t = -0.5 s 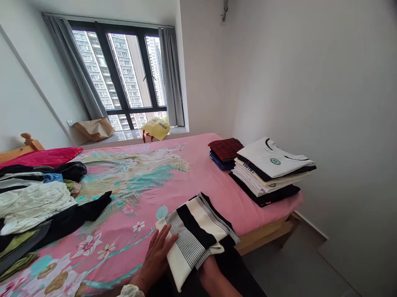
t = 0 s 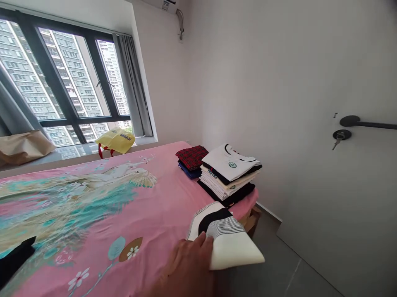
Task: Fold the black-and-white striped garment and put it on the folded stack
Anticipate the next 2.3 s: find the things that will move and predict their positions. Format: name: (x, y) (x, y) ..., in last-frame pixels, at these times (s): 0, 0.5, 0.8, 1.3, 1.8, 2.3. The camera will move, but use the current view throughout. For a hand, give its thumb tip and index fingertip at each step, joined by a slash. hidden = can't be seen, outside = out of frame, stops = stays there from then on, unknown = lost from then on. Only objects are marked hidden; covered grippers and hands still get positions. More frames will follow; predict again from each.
black-and-white striped garment: (223, 238) (261, 152) (225, 159) (228, 153) (228, 159) (227, 159)
left hand: (208, 269)/(218, 251) (240, 147)/(243, 150) (216, 156)/(219, 158) (229, 160)/(227, 161) (234, 168)/(235, 171) (210, 162)/(212, 169)

